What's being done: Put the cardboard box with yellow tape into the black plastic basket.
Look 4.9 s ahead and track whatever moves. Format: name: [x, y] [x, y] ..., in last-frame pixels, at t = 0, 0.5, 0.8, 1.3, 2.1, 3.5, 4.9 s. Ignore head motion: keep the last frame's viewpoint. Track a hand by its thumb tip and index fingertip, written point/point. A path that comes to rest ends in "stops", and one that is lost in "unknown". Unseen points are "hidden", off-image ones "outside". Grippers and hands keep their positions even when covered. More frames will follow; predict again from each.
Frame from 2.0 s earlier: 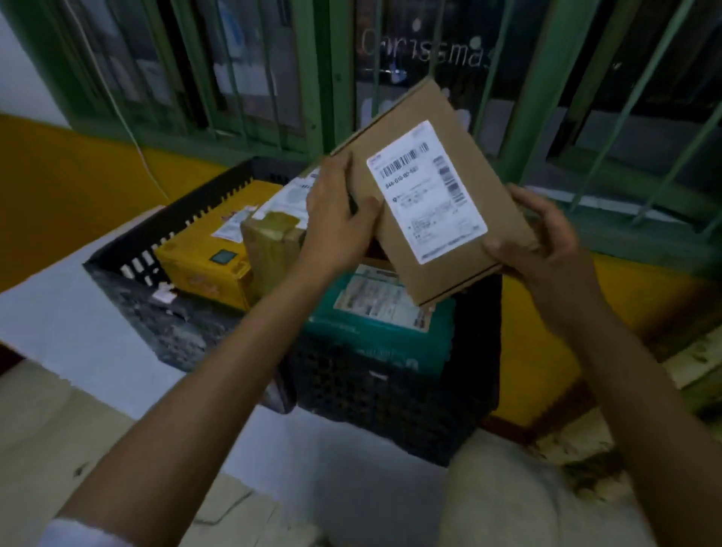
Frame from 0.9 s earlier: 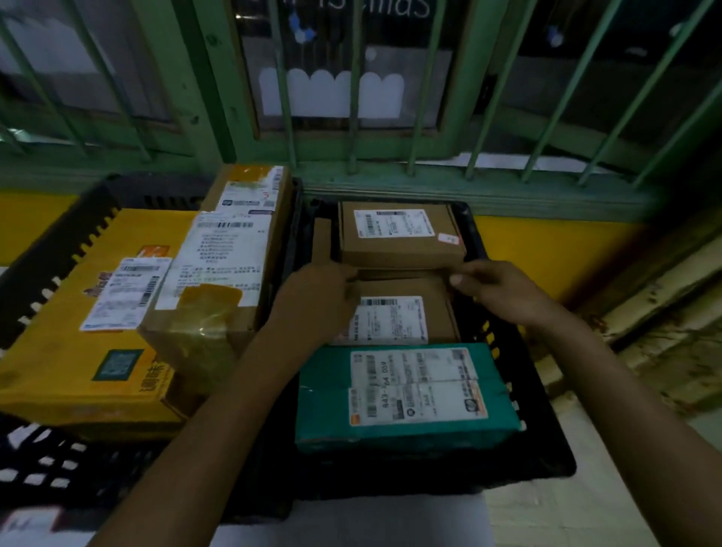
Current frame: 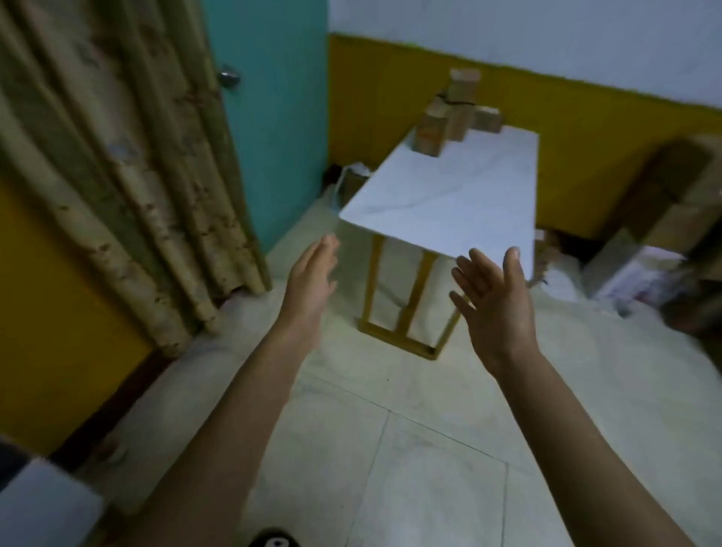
small cardboard box with yellow tape: [464, 85] [464, 85] [464, 85] [464, 85] [464, 85] [477, 68] [486, 71]
left hand: [326, 240]/[332, 233] [526, 203]/[526, 206] [563, 175]/[560, 182] [596, 145]/[591, 151] [548, 95]/[546, 96] [491, 65]/[484, 67] [499, 41]/[490, 41]
right hand: [508, 249]/[466, 249] [697, 249]/[649, 245] [714, 206]/[676, 209] [712, 161]/[685, 165] [601, 81]/[584, 87] [487, 57]/[482, 50] [518, 69]/[491, 83]

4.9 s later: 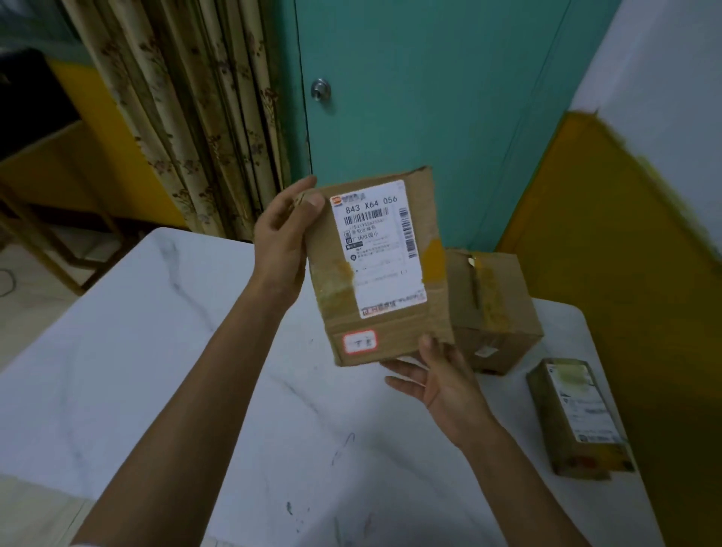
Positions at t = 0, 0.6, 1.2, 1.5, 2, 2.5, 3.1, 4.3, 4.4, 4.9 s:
small cardboard box with yellow tape: [379, 266] [392, 289] [394, 297] [398, 294] [388, 299] [179, 341] outside outside outside outside
left hand: [320, 197]/[315, 182] [359, 310]/[349, 271] [357, 319]/[342, 276] [361, 316]/[355, 279] [352, 323]/[347, 288] [116, 387]/[118, 343] outside outside outside outside
right hand: [412, 339]/[409, 313] [438, 352]/[429, 323] [442, 352]/[425, 320] [438, 352]/[442, 308] [430, 356]/[435, 308] [223, 389]/[241, 337] outside outside outside outside

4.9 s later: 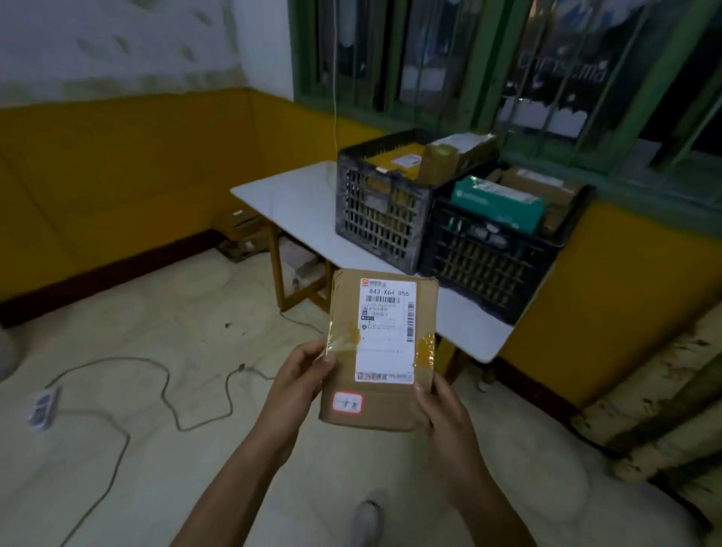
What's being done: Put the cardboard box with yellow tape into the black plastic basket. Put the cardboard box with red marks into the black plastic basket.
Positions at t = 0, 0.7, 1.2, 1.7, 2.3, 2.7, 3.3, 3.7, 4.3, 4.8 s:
small cardboard box with yellow tape: [380, 348] [398, 120] [391, 101] [384, 126] [383, 169] [381, 183] [381, 161] [372, 148] hidden hidden
left hand: [328, 354]/[337, 339] [372, 139]/[376, 146] [380, 106]/[385, 112] [374, 123]/[374, 121] [365, 161]/[369, 161] [370, 182]/[366, 186] [395, 157]/[393, 161] [438, 145]/[444, 144] [590, 360]/[632, 407] unknown
right hand: [412, 382]/[406, 361] [414, 152]/[432, 142] [410, 135]/[417, 118] [393, 152]/[391, 143] [398, 192]/[402, 192] [397, 199]/[393, 197] [401, 177]/[396, 180] [454, 161]/[448, 159] outside unknown

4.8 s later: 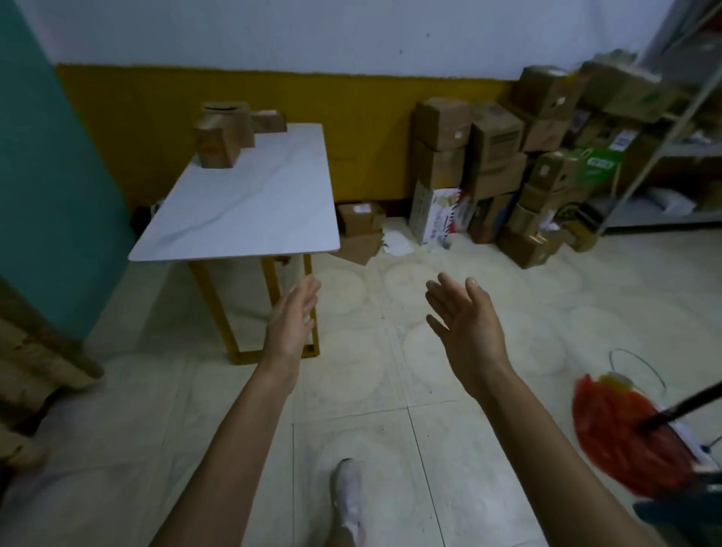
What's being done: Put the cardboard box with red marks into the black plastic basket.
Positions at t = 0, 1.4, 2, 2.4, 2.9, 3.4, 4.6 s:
cardboard box with red-marked label: [232, 121] [232, 121] [232, 121] [232, 121] [233, 112] [248, 82] [252, 77]
left hand: [301, 281]/[313, 271] [347, 88]/[350, 86] [281, 85]/[281, 87] [256, 94]/[251, 100] [244, 93]/[236, 98] [248, 59]/[232, 66] [264, 57]/[252, 56]
right hand: [465, 280]/[436, 273] [390, 89]/[380, 96] [310, 78]/[302, 84] [266, 82]/[262, 86] [239, 96]/[232, 96] [249, 49]/[242, 49] [263, 46]/[257, 59]

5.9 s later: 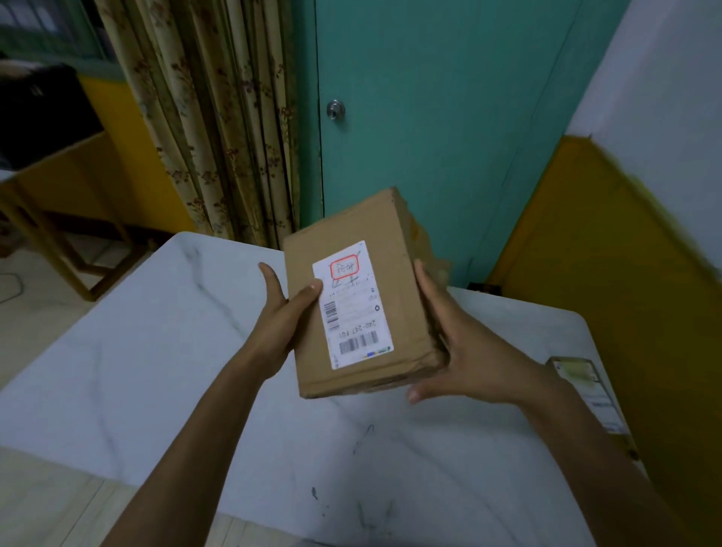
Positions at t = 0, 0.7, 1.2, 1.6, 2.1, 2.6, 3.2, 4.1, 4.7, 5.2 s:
cardboard box with red-marked label: [363, 295] [436, 277] [433, 319] [436, 283] [421, 234] [419, 226] [424, 235] outside outside outside
left hand: [319, 282]/[264, 262] [354, 307]/[364, 314] [327, 308]/[384, 363] [376, 324]/[406, 329] [379, 283]/[364, 263] [377, 279]/[367, 259] [394, 290]/[380, 269] outside outside outside
right hand: [398, 400]/[412, 260] [525, 232]/[505, 219] [560, 214]/[497, 250] [495, 211]/[470, 215] [431, 243]/[458, 207] [437, 230]/[466, 192] [448, 238]/[470, 198] outside outside outside

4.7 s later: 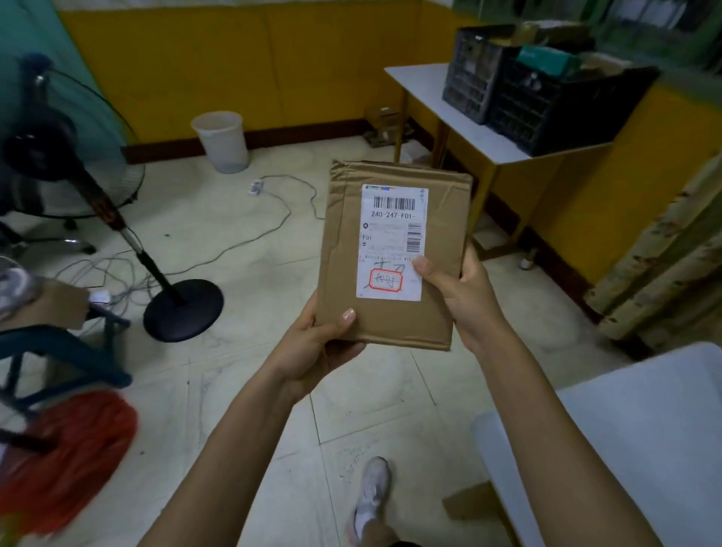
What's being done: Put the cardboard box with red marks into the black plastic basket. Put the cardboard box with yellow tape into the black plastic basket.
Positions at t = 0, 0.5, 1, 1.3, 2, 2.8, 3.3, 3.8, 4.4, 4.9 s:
cardboard box with red-marked label: [393, 255] [368, 134] [349, 78] [366, 70] [435, 2] outside outside outside hidden hidden
left hand: [356, 315]/[350, 284] [346, 173]/[341, 170] [331, 99]/[330, 107] [346, 81]/[340, 93] [418, 7]/[419, 7] [504, 8]/outside [533, 11]/outside outside [499, 18]/[504, 16] [472, 60]/[473, 73]
right hand: [411, 257]/[435, 227] [387, 136]/[402, 119] [364, 84]/[376, 75] [381, 77]/[392, 70] [447, 20]/[458, 7] outside [546, 15]/outside [544, 9]/[551, 8] [489, 16]/[492, 12] [374, 61]/[393, 80]

